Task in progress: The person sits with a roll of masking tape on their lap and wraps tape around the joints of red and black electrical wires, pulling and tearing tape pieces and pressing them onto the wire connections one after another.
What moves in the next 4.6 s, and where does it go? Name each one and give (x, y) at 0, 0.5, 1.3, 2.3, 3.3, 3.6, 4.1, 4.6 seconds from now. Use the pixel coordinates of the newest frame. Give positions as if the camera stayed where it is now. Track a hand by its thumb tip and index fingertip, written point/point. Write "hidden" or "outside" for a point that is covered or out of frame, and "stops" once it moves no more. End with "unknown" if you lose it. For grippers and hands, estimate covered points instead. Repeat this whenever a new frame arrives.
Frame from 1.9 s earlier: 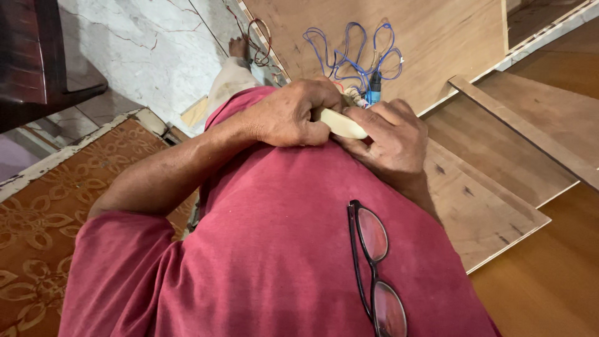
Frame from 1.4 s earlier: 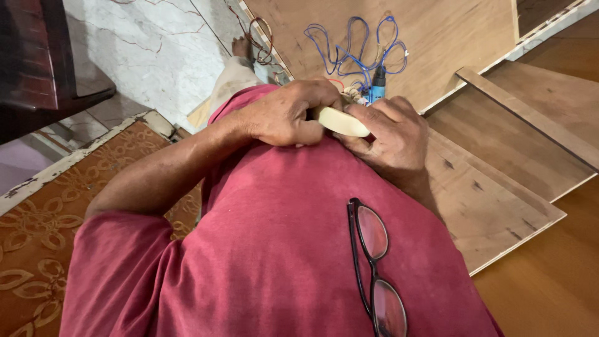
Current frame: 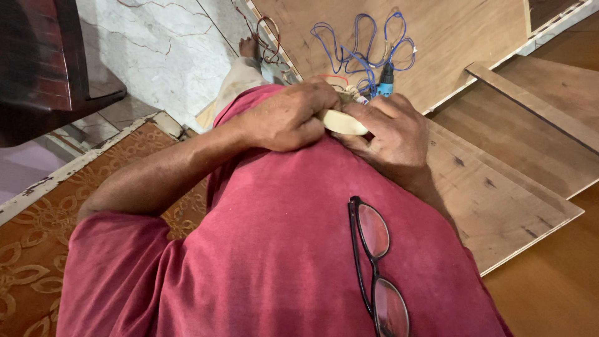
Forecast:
roll of masking tape: (344, 123) (344, 123) (358, 62) (348, 67) hidden hidden (379, 6) hidden
spliced red, black and blue wires: (352, 92) (354, 93) (396, 66) (373, 95) (386, 73) (398, 58) (409, 82) (392, 94)
left hand: (316, 126)/(335, 113) (316, 128)/(338, 117) (346, 107)/(351, 90) (348, 110)/(352, 90) (340, 64)/(338, 61) (350, 55)/(348, 51) (384, 71)/(378, 62) (366, 94)/(368, 88)
right hand: (334, 129)/(348, 108) (335, 131)/(347, 108) (369, 98)/(387, 82) (375, 97)/(382, 92) (410, 97)/(431, 49) (434, 77)/(470, 31) (432, 83)/(460, 37) (375, 106)/(404, 66)

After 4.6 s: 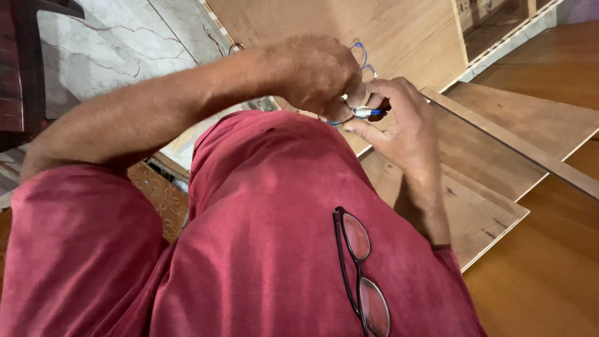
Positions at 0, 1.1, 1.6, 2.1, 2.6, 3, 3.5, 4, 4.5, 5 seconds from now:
roll of masking tape: hidden (348, 122) (360, 82) (342, 85) (346, 29) (346, 73) (346, 96) (342, 91) (336, 50) (340, 100)
spliced red, black and blue wires: (361, 112) (366, 110) (386, 50) (370, 81) (353, 94) (338, 100) (360, 62) (361, 61) (347, 94) (346, 67)
left hand: (338, 113)/(339, 107) (340, 105)/(375, 74) (347, 119)/(351, 65) (317, 154)/(352, 57) (335, 83)/(330, 16) (335, 83)/(353, 15) (317, 62)/(317, 34) (332, 126)/(341, 56) (333, 79)/(329, 7) (310, 61)/(308, 32)
right hand: (347, 123)/(370, 88) (362, 114)/(378, 100) (388, 53)/(398, 49) (363, 88)/(367, 69) (344, 88)/(353, 85) (335, 104)/(347, 99) (370, 60)/(380, 60) (367, 59)/(374, 62) (336, 94)/(347, 90) (360, 64)/(367, 63)

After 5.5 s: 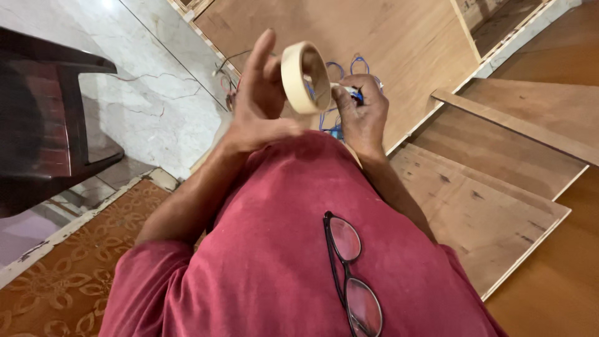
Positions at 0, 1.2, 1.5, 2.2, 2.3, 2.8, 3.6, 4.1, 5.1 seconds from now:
roll of masking tape: (305, 78) (329, 104) (304, 101) (322, 74) (321, 84) (325, 129) (355, 85) (351, 69) (342, 116)
spliced red, black and blue wires: (343, 89) (337, 77) (322, 93) (332, 110) (330, 113) (307, 129) (366, 114) (359, 121) (357, 95)
left hand: (304, 134)/(275, 41) (317, 131)/(315, 82) (281, 129)/(274, 59) (306, 98)/(298, 45) (310, 98)/(302, 48) (315, 97)/(331, 72) (346, 136)/(346, 50) (342, 100)/(340, 41) (327, 100)/(332, 67)
right hand: (336, 90)/(340, 89) (349, 79)/(356, 75) (326, 102)/(330, 97) (327, 122)/(334, 120) (325, 122)/(334, 119) (332, 115)/(342, 97) (358, 108)/(362, 102) (344, 115)/(355, 112) (367, 94)/(370, 87)

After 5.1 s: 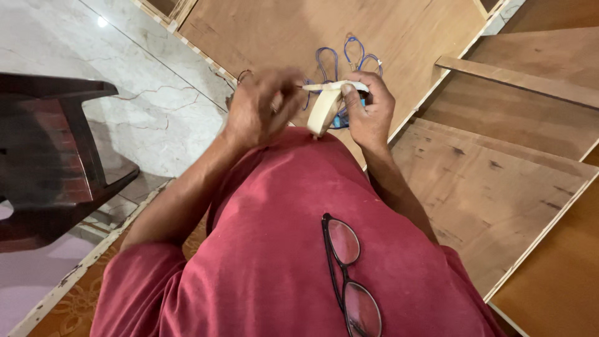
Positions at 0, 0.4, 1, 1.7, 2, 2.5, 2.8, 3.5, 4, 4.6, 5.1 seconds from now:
roll of masking tape: (325, 110) (317, 86) (312, 110) hidden hidden hidden hidden (331, 102) (287, 88) (276, 85) (260, 81)
spliced red, black and blue wires: (337, 86) (343, 92) (327, 108) (337, 68) (370, 53) (382, 48) (418, 57) (438, 56) (384, 71) (411, 78) (303, 108)
left hand: (304, 98)/(303, 65) (289, 138)/(287, 38) (307, 111)/(313, 102) (321, 79)/(324, 75) (345, 57)/(336, 54) (364, 53)/(362, 44) unknown
right hand: (347, 84)/(349, 76) (338, 94)/(337, 88) (327, 112)/(334, 108) (333, 106)/(344, 88) (360, 63)/(370, 66) (363, 60)/(373, 59) (419, 51)/(440, 42) (526, 17)/(523, 23) (571, 13)/(562, 15) (565, 40)/(570, 19) (368, 98)/(371, 90)

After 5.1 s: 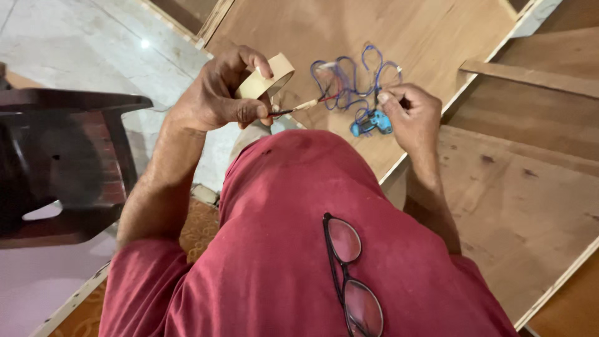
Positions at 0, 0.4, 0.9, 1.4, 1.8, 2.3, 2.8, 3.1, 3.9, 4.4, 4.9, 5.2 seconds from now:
roll of masking tape: (266, 79) (251, 71) (247, 73) (254, 65) (261, 57) (283, 57) (302, 118) (314, 122) (320, 109) (330, 102) (324, 95) (316, 97)
spliced red, black and blue wires: (309, 104) (293, 104) (294, 103) (290, 97) (320, 103) (306, 118) (292, 134) (291, 126) (317, 106) (317, 116) (317, 112) (318, 108)
left hand: (264, 111)/(266, 72) (249, 102)/(248, 63) (256, 103)/(252, 70) (261, 88)/(271, 77) (291, 94)/(326, 80) (303, 99)/(354, 85) (303, 112)/(312, 110) (315, 102)/(318, 111) (298, 105)/(316, 71) (319, 137)/(324, 98) (324, 123)/(324, 98) (326, 124)/(322, 95)
right hand: (380, 95)/(384, 88) (311, 108)/(307, 100) (332, 100)/(327, 90) (318, 104)/(317, 92) (314, 108)/(315, 78) (310, 103)/(318, 90) (308, 129)/(321, 121) (310, 120)/(304, 101) (336, 101)/(339, 96) (341, 114)/(340, 102) (332, 115)/(330, 107) (335, 109)/(338, 106)

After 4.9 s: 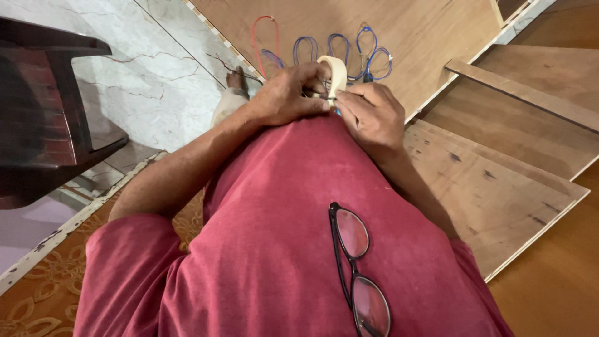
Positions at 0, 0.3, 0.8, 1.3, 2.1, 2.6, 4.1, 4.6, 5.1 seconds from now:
roll of masking tape: (331, 79) (323, 79) (327, 72) (322, 90) (322, 56) (329, 85) (329, 79) (334, 83) (326, 42)
spliced red, black and blue wires: (324, 96) (325, 92) (332, 71) (333, 67) (337, 93) (343, 90) (343, 63) (347, 60) (338, 80)
left hand: (327, 108)/(330, 81) (329, 109)/(329, 78) (321, 105)/(320, 88) (315, 109)/(319, 96) (305, 83)/(309, 0) (327, 80)/(333, 41) (329, 72)/(332, 28) (319, 70)/(313, 27) (307, 98)/outside
right hand: (338, 102)/(340, 93) (342, 96)/(347, 93) (356, 83)/(360, 80) (350, 80)/(351, 77) (337, 93)/(348, 88) (336, 94)/(341, 82) (338, 88)/(346, 86) (353, 61)/(358, 54) (331, 81)/(341, 69)

